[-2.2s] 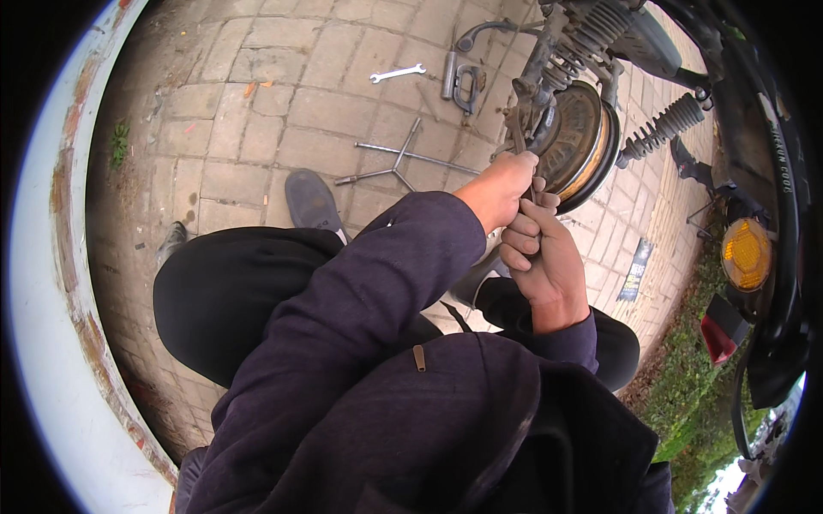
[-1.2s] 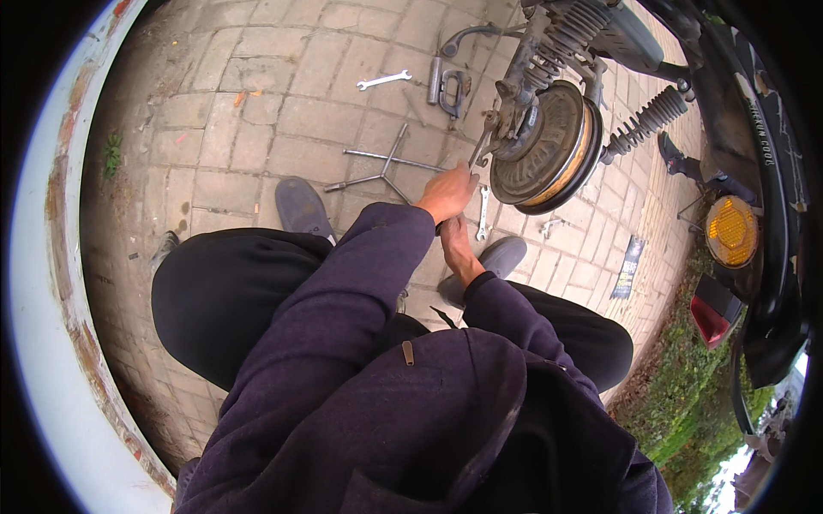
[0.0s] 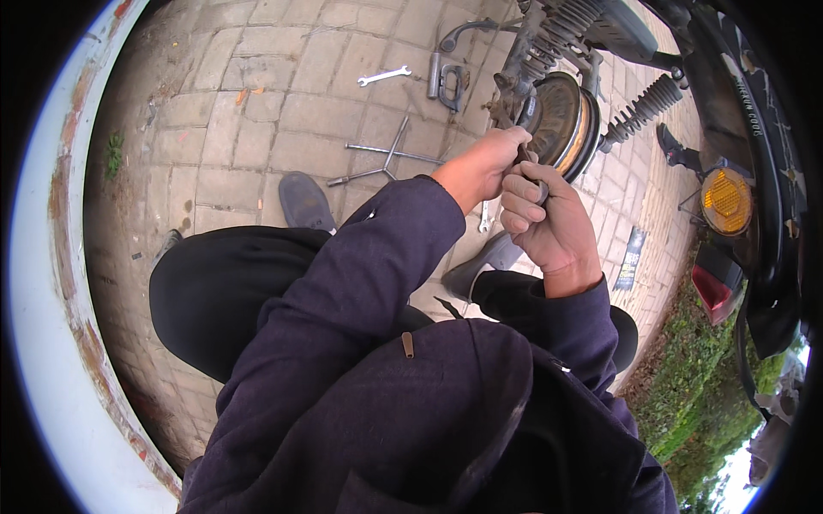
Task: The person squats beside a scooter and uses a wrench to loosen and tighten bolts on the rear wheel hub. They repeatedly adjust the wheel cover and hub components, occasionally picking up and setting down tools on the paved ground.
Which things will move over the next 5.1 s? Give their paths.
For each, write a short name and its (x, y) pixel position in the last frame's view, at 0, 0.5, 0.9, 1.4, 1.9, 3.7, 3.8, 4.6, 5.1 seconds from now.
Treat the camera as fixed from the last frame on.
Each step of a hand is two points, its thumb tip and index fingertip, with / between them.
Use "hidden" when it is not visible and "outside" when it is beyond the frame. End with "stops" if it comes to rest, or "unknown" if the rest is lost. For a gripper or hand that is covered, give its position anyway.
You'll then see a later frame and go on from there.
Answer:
long dark steel wrench: (525, 152) (502, 162) (471, 167) (472, 167) (472, 161) (476, 165) (475, 166) (477, 160) (516, 154)
left hand: (527, 132)/(528, 152) (511, 158)/(510, 178) (475, 175)/(461, 186) (476, 177)/(465, 183) (479, 163)/(467, 172) (479, 181)/(476, 190) (478, 179)/(475, 187) (485, 172)/(473, 180) (522, 143)/(525, 159)
right hand: (527, 162)/(523, 174) (491, 210)/(483, 230) (441, 224)/(436, 229) (438, 226)/(434, 228) (441, 203)/(435, 213) (445, 230)/(443, 234) (445, 227)/(443, 230) (447, 223)/(444, 228) (519, 177)/(510, 174)

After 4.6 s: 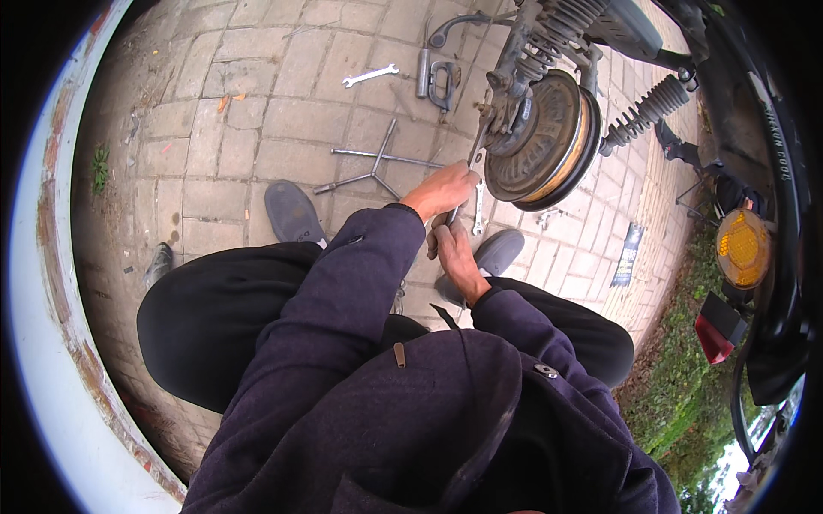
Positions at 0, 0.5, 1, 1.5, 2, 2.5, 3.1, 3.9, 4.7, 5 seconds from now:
long dark steel wrench: (469, 163) (511, 162) (517, 142) (479, 161) (467, 168) (464, 159) (463, 151) (530, 108) (508, 39) (488, 46)
left hand: (477, 177)/(466, 184) (516, 148)/(519, 165) (517, 120)/(527, 153) (494, 156)/(493, 175) (474, 183)/(465, 191) (465, 170)/(457, 174) (467, 159)/(456, 159) (516, 98)/(525, 126) (505, 36)/(508, 47) (503, 35)/(494, 42)
right hand: (438, 230)/(435, 235) (513, 190)/(503, 188) (523, 141)/(514, 151) (455, 222)/(447, 228) (438, 234)/(435, 234) (432, 200)/(427, 203) (431, 179)/(426, 182) (528, 88)/(532, 96) (530, 42)/(503, 53) (526, 227)/(509, 243)

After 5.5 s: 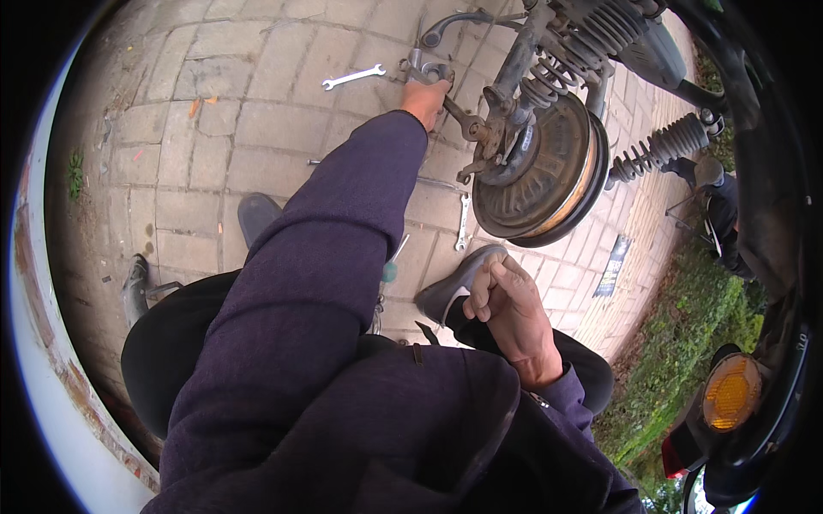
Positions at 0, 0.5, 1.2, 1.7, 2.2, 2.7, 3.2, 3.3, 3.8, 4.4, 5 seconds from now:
long dark steel wrench: (437, 93) (416, 142) (396, 157) (453, 55) (456, 47) (433, 174) (501, 294) (514, 318) (580, 251) (546, 240) (508, 201)
left hand: (447, 83)/(440, 95) (405, 131)/(408, 143) (385, 145)/(407, 148) (478, 54)/(472, 84) (464, 39)/(456, 54) (440, 181)/(422, 164) (501, 261)/(524, 241) (541, 231)/(560, 180) (565, 172)/(577, 125) (573, 185)/(583, 134) (568, 155)/(572, 110)
right hand: (503, 262)/(488, 274) (487, 264)/(476, 272) (464, 265)/(458, 271) (468, 274)/(461, 278) (465, 262)/(459, 267) (531, 246)/(499, 243) (500, 329)/(486, 323) (517, 348)/(506, 339) (576, 278)/(567, 269) (527, 278)/(529, 272) (492, 231)/(488, 235)

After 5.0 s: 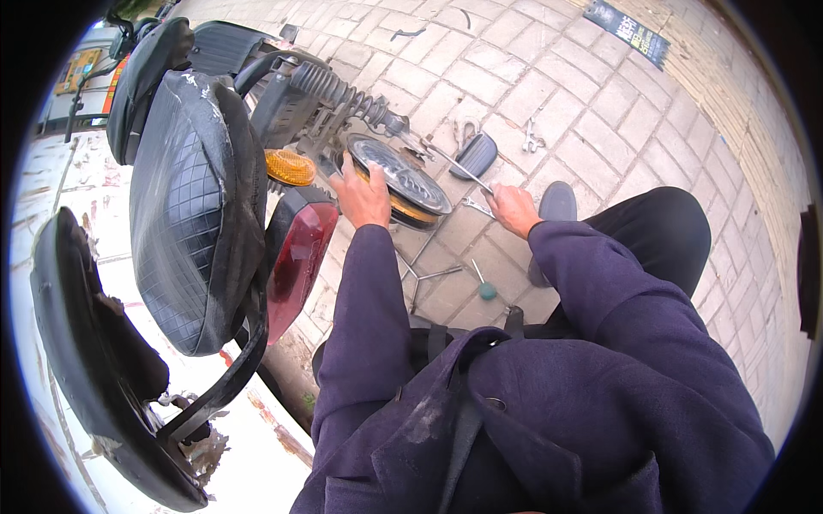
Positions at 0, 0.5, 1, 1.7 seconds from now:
long dark steel wrench: (465, 173) (464, 167) (491, 157) (463, 167)
right hand: (488, 197)/(497, 198) (493, 183)/(497, 185) (503, 176)/(513, 198) (477, 179)/(486, 200)

